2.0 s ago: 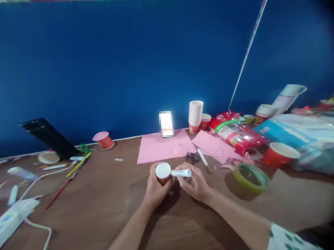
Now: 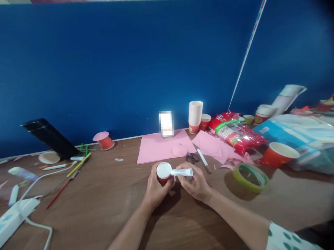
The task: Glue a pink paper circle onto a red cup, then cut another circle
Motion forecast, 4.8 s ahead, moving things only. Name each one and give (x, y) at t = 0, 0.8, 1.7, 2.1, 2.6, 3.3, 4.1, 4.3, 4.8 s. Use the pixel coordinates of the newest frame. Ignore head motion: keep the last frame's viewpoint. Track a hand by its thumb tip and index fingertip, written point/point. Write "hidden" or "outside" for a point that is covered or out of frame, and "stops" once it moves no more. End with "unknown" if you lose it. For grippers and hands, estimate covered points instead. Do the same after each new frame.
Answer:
white glue tube: (182, 172) (184, 168) (184, 167) (182, 169) (185, 167) (190, 153) (196, 153) (195, 153) (194, 158)
left hand: (172, 177)/(165, 164) (172, 178)/(165, 165) (172, 177)/(165, 164) (172, 176)/(164, 164) (171, 176)/(164, 164) (170, 175)/(161, 163) (170, 175)/(160, 164) (170, 176)/(160, 164) (168, 174)/(158, 162)
right hand: (181, 175)/(178, 172) (183, 172)/(180, 168) (182, 170)/(181, 166) (181, 173)/(178, 167) (183, 170)/(180, 167) (192, 156)/(190, 151) (197, 155)/(198, 153) (197, 154)/(197, 151) (203, 148)/(201, 144)

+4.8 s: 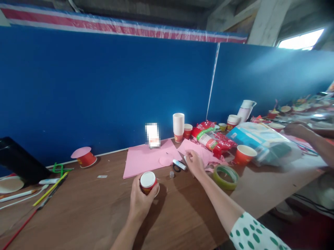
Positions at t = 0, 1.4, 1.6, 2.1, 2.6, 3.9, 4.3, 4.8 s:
pink paper circle: (165, 160) (160, 157) (145, 166) (145, 167) (143, 167) (148, 179) stops
left hand: (156, 184)/(146, 173) (131, 176)/(129, 169) (138, 170)/(134, 165) (136, 169)/(132, 163) (135, 163)/(134, 162) unknown
right hand: (187, 155)/(186, 152) (162, 157)/(160, 153) (152, 166)/(148, 162) (158, 163)/(155, 159) (150, 157)/(150, 156) (152, 167)/(153, 164) stops

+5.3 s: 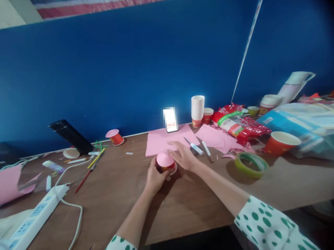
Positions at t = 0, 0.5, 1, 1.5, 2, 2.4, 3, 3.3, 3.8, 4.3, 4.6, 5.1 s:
red paper cup: (166, 167) (161, 169) (162, 169) (163, 168) (162, 169) (163, 169) (164, 168) (165, 168) (163, 168) (131, 149) (129, 139) (127, 136)
pink paper circle: (165, 159) (161, 159) (163, 160) (163, 160) (163, 160) (163, 160) (164, 159) (164, 159) (163, 159) (129, 142) (128, 133) (125, 132)
left hand: (171, 169)/(161, 155) (170, 169)/(166, 160) (170, 169)/(165, 159) (170, 168)/(162, 159) (170, 168)/(163, 159) (169, 168)/(162, 158) (170, 168)/(163, 159) (171, 168)/(163, 158) (170, 168)/(163, 159) (137, 149)/(129, 146) (133, 139)/(125, 139) (130, 137)/(124, 137)
right hand: (170, 150)/(167, 143) (165, 166)/(156, 159) (167, 164)/(159, 153) (177, 164)/(169, 158) (174, 168)/(167, 162) (175, 165)/(168, 161) (176, 159)/(170, 157) (177, 159)/(170, 156) (175, 166)/(168, 161) (177, 162)/(171, 157) (174, 164)/(168, 159) (174, 164)/(168, 158)

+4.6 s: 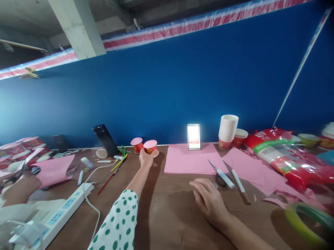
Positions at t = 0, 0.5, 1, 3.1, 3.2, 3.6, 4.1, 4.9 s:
white glue tube: (225, 178) (225, 178) (225, 178) (225, 178) (225, 177) (221, 171) (208, 178) (209, 179)
small clear glue cap: (216, 186) (216, 186) (216, 186) hidden hidden hidden (193, 172) (201, 175)

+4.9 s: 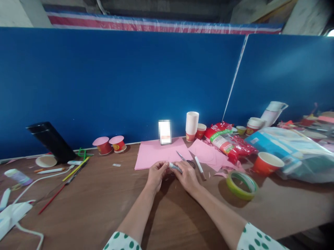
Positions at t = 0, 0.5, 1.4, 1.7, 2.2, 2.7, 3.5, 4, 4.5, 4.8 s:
white glue tube: (175, 167) (181, 158) (191, 152) stops
pink paper piece with traced circle: (203, 152) (203, 152) (203, 152) (204, 150) (208, 146) (174, 155) (170, 155) (171, 156) (169, 155) (167, 155)
left hand: (168, 162)/(168, 162) (164, 160)/(165, 158) (162, 160)/(164, 159) (163, 160)/(165, 159) (164, 161)/(166, 159) (170, 165)/(171, 166) (169, 164)/(168, 167) (170, 165)/(169, 168) (168, 165)/(168, 164) (167, 164)/(165, 164)
right hand: (174, 168)/(173, 165) (180, 159)/(180, 157) (208, 147)/(208, 144) (209, 156)/(210, 145) (217, 138)/(215, 139) (187, 153)/(184, 153) (187, 165)/(188, 162) (189, 164)/(187, 162) (188, 163)/(186, 158) (190, 162)/(187, 154)

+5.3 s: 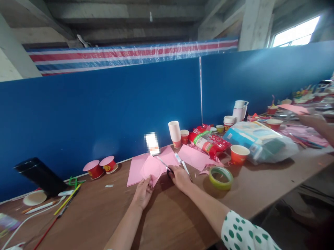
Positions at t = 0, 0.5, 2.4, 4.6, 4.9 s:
pink paper piece with traced circle: (152, 169) (149, 173) (137, 174) (144, 174) (145, 174)
black-handled scissors: (168, 169) (165, 184) stops
left hand: (152, 177)/(151, 177) (148, 180)/(145, 181) (137, 181)/(135, 179) (143, 181)/(141, 179) (143, 181)/(143, 181)
right hand: (171, 173)/(168, 167) (171, 174)/(170, 174) (169, 168)/(168, 168) outside (164, 186)/(165, 183)

